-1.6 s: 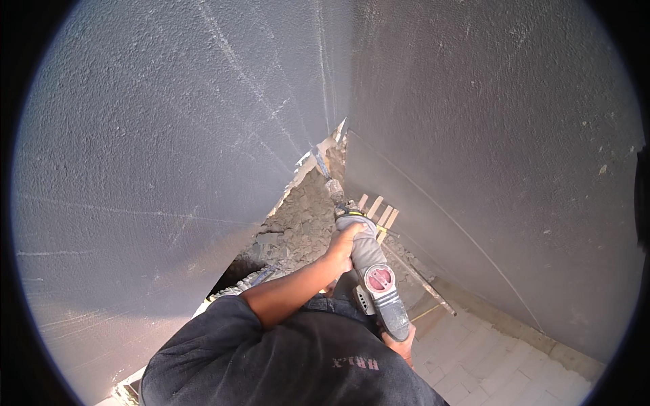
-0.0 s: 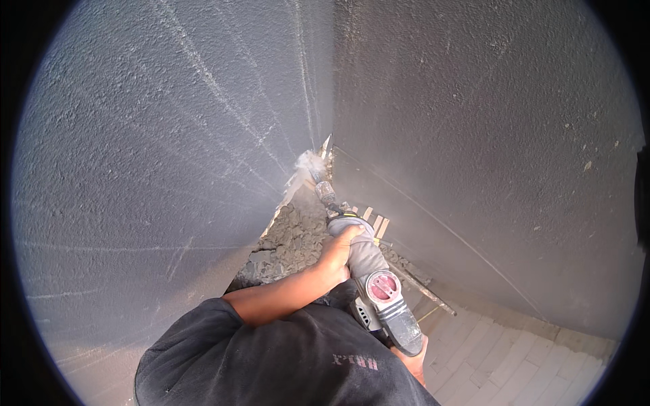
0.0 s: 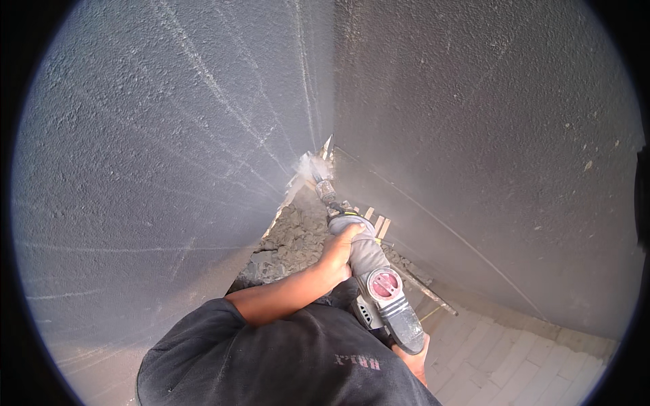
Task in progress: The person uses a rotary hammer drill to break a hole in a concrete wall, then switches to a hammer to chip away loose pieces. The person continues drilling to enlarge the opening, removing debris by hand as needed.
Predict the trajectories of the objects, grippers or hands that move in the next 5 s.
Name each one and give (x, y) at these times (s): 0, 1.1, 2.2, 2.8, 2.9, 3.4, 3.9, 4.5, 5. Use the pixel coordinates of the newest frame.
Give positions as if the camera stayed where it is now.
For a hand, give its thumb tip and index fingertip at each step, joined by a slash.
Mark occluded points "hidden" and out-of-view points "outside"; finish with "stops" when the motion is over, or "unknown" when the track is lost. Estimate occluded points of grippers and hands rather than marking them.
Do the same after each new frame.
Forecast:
gray rotary hammer drill: (371, 264) (376, 260) (375, 262) (379, 280) (383, 286) (367, 320) (357, 315) (363, 311) (365, 313)
left hand: (359, 224)/(361, 229) (363, 209)/(371, 219) (356, 198)/(364, 208) (371, 243)/(372, 246) (374, 250)/(375, 253) (359, 286)/(367, 285) (352, 286)/(363, 287) (360, 281)/(368, 282) (364, 281)/(370, 282)
right hand: (390, 346)/(406, 331) (403, 346)/(405, 339) (399, 350)/(402, 335) (394, 347)/(397, 338) (401, 354)/(404, 345) (389, 379)/(394, 367) (376, 377)/(382, 366) (386, 371)/(388, 363) (387, 370)/(390, 362)

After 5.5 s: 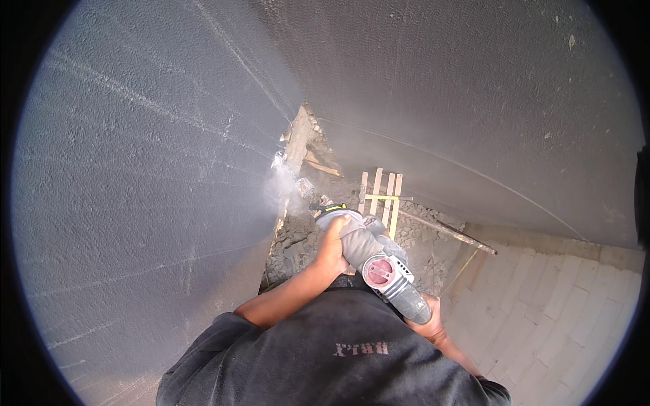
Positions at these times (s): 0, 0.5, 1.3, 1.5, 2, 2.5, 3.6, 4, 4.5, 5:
gray rotary hammer drill: (364, 251) (365, 251) (361, 250) (363, 246) (369, 247) (393, 225) (381, 263) (367, 260) (362, 256) (360, 258)
left hand: (348, 216)/(358, 218) (347, 217)/(357, 219) (344, 214)/(352, 217) (345, 211)/(351, 213) (350, 213)/(357, 215) (379, 197)/(373, 204) (358, 237)/(360, 234) (349, 232)/(355, 233) stops
right hand: (405, 314)/(407, 306) (406, 313)/(407, 305) (406, 314)/(408, 303) (408, 312)/(409, 300) (415, 314)/(419, 298) (426, 278)/(429, 265) (438, 318)/(440, 308) (428, 314)/(425, 303) (423, 312)/(421, 303) (418, 320)/(420, 311)

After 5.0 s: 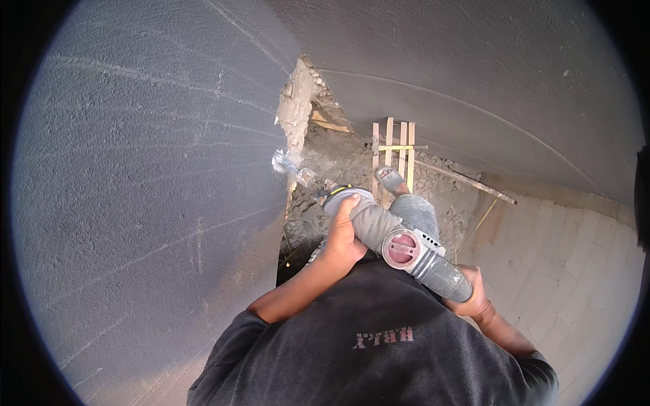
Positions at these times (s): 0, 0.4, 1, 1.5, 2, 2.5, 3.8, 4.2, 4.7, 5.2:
gray rotary hammer drill: (380, 230) (380, 234) (376, 233) (374, 228) (373, 236) (374, 220) (372, 226) (388, 211) (385, 230) (391, 217)
left hand: (360, 199)/(368, 200) (357, 199)/(367, 200) (354, 198)/(364, 201) (351, 190)/(363, 195) (351, 200)/(362, 203) (347, 190)/(360, 194) (348, 194)/(358, 195) (365, 190)/(367, 187) (360, 196)/(365, 195) (368, 193)/(367, 188)
right hand: (445, 299)/(447, 288) (439, 300)/(443, 289) (437, 301)/(441, 292) (436, 294)/(441, 281) (435, 303)/(439, 292) (436, 293)/(441, 282) (436, 289)/(440, 274) (443, 259)/(447, 242) (449, 284)/(447, 267) (443, 253)/(440, 239)

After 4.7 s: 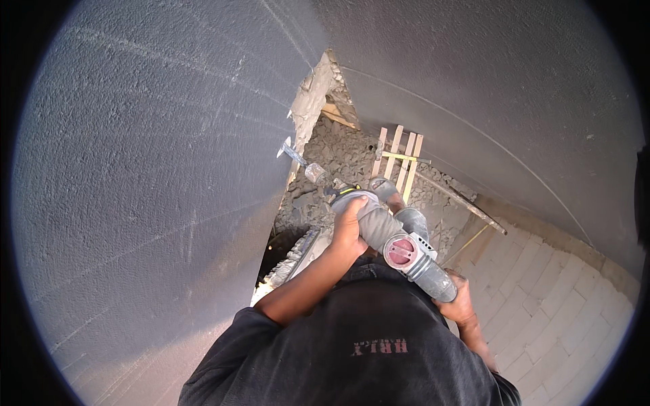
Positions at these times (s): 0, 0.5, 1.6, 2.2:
gray rotary hammer drill: (383, 233) (389, 221) (396, 245) (390, 236)
left hand: (364, 196)/(369, 196) (372, 195)/(371, 190) (379, 210)/(384, 208) (374, 205)/(379, 203)
right hand: (434, 296)/(435, 279) (432, 265)/(432, 251) (438, 304)/(438, 293) (432, 293)/(435, 285)

